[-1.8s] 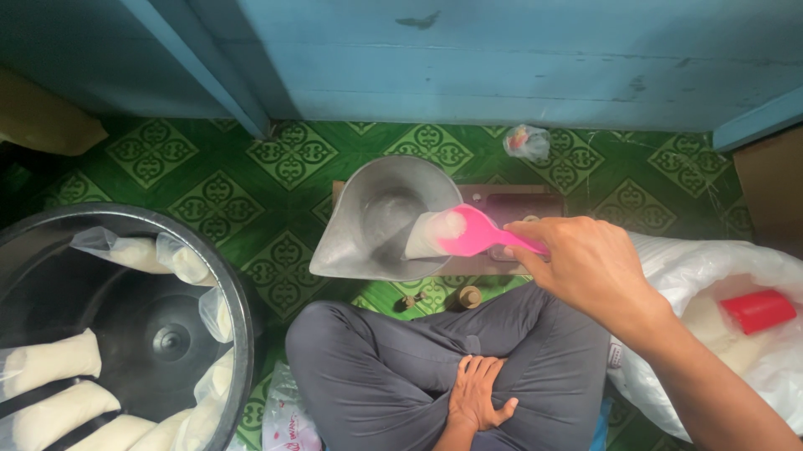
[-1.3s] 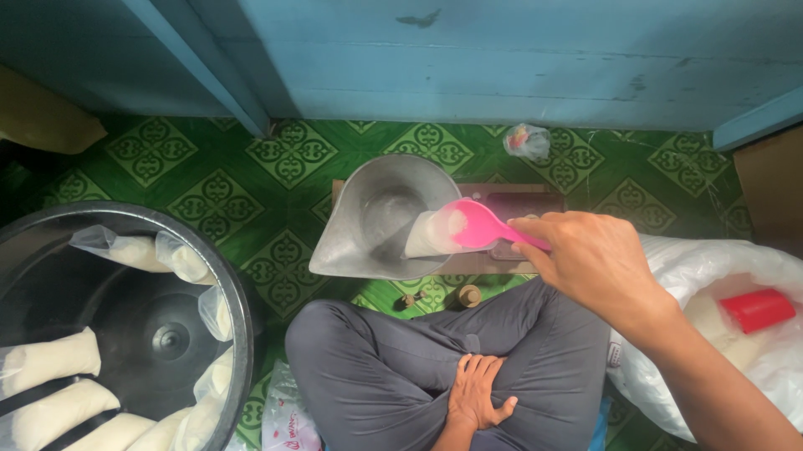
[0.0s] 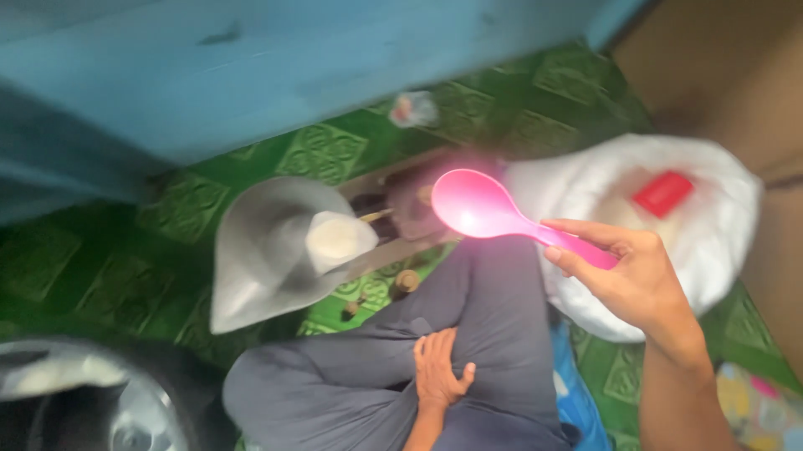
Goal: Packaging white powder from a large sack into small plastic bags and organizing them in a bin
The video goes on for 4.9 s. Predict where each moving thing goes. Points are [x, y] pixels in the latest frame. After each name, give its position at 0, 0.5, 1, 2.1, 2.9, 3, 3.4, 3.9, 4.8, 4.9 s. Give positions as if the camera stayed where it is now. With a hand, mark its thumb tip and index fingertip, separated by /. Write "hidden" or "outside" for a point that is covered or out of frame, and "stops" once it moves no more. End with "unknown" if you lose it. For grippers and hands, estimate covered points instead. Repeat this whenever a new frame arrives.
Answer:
pink plastic spoon: [517, 223] [670, 255] [612, 231] [663, 255] [680, 250] [684, 247] [654, 238] [461, 262] [405, 249] [404, 249]
right hand: [549, 252]/[547, 223] [684, 286]/[679, 264] [607, 230]/[616, 213] [690, 284]/[671, 276] [701, 279]/[701, 266] [707, 275]/[708, 261] [697, 263]/[697, 237] [500, 273]/[487, 253] [433, 256]/[427, 242] [433, 256]/[428, 241]

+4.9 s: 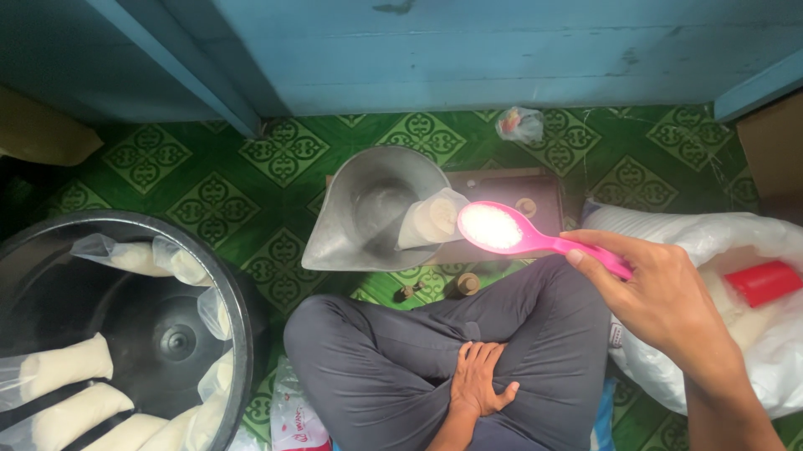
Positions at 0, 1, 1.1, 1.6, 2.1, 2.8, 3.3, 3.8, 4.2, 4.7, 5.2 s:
pink plastic spoon: [537, 242] [507, 232] [507, 231] [499, 228] [496, 227] [496, 228] [502, 235] [519, 238] [531, 238] [535, 239] [514, 239]
right hand: [570, 255]/[560, 242] [539, 235]/[529, 234] [539, 233]/[528, 232] [530, 230]/[521, 228] [525, 226]/[517, 229] [524, 228]/[517, 227] [528, 240]/[521, 235] [550, 250]/[540, 239] [563, 251]/[555, 237] [567, 250]/[558, 239] [544, 244]/[536, 242]

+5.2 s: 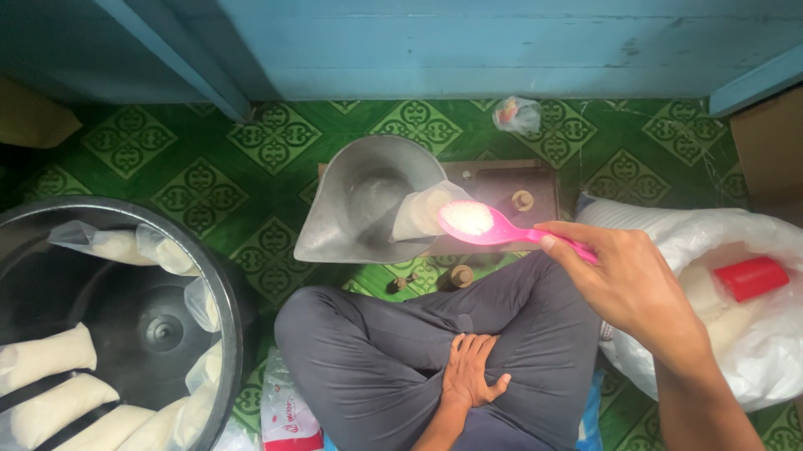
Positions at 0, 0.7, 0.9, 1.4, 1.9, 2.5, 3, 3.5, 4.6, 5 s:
pink plastic spoon: [513, 233] [495, 224] [496, 225] [497, 226] [502, 228] [509, 230] [512, 231] [511, 231] [498, 226] [503, 227]
right hand: [544, 239]/[535, 236] [528, 227]/[519, 225] [526, 228]/[519, 226] [530, 228]/[520, 227] [531, 231]/[523, 230] [542, 234]/[533, 233] [546, 235]/[537, 233] [546, 235]/[535, 234] [528, 228]/[523, 227] [533, 232]/[526, 230]

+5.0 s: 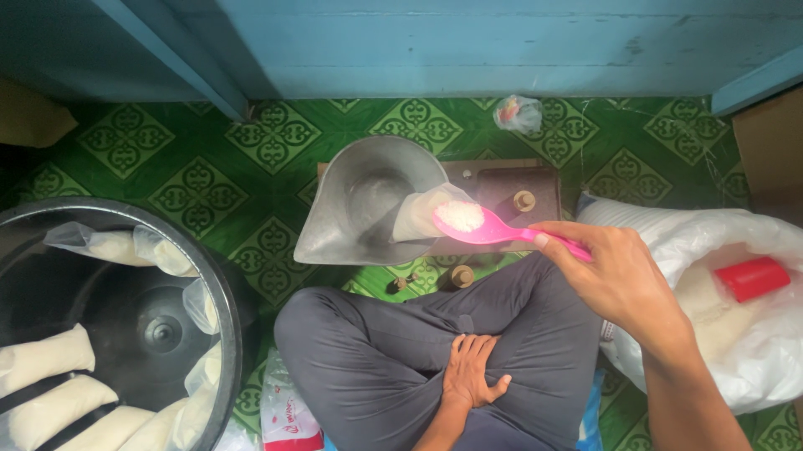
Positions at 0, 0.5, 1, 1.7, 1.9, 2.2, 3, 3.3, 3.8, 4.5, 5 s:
pink plastic spoon: [507, 232] [519, 235] [573, 250] [766, 322] [791, 340] [754, 349] [695, 328] stops
right hand: [538, 236]/[530, 234] [553, 245]/[539, 235] [605, 273]/[597, 249] [787, 357]/[787, 339] outside/[802, 358] [759, 387]/[750, 363] [736, 327]/[777, 326] [616, 321]/[666, 306] [481, 241]/[494, 209] [459, 220]/[459, 217] [460, 220]/[458, 216]

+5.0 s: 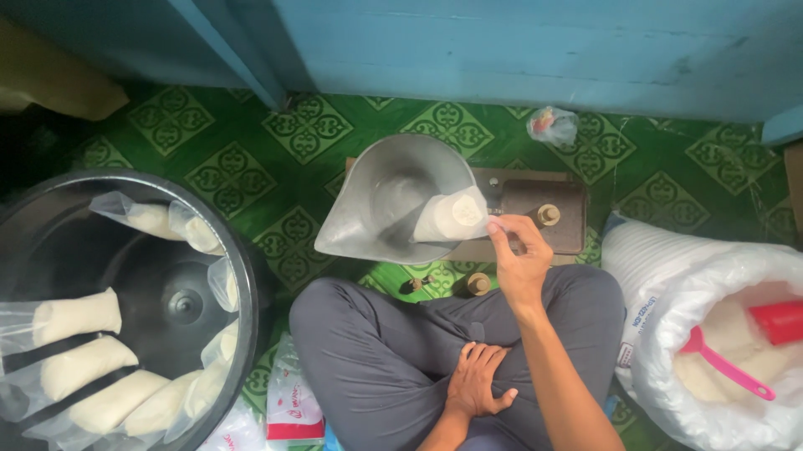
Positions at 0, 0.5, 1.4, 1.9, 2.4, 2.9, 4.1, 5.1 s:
small clear bag of white powder: [453, 215] [424, 211] outside outside outside outside outside [61, 286]
left hand: [516, 392]/[507, 351] [517, 396]/[507, 356] [321, 440]/[369, 367] outside/[324, 448] outside outside outside outside
right hand: [491, 224]/[490, 220] [449, 206]/[447, 204] outside outside outside outside outside [26, 289]/[35, 285]

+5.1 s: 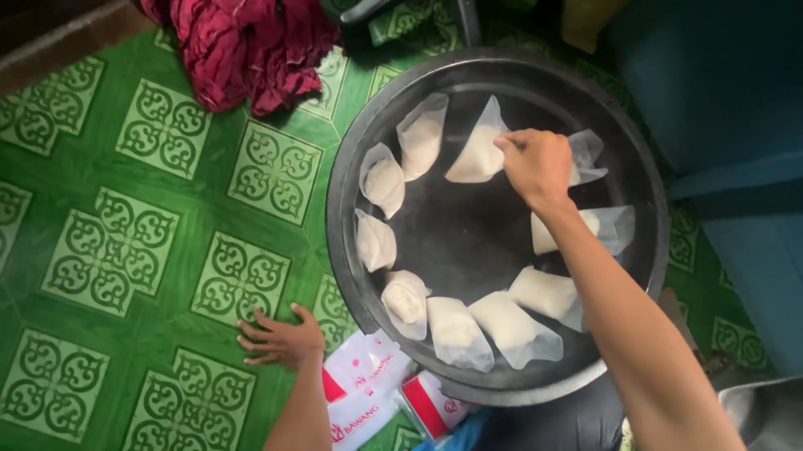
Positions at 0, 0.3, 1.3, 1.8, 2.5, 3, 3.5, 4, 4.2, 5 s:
small clear bag of white powder: [479, 148] [468, 134] [475, 133] stops
right hand: [504, 143]/[500, 142] [487, 116]/[484, 117] [459, 196]/[450, 170] [424, 226]/[410, 215] [444, 295]/[430, 287] [476, 301]/[472, 277] [521, 279]/[529, 254] [540, 298]/[597, 215] [633, 306]/[690, 268] [663, 359]/[659, 353]

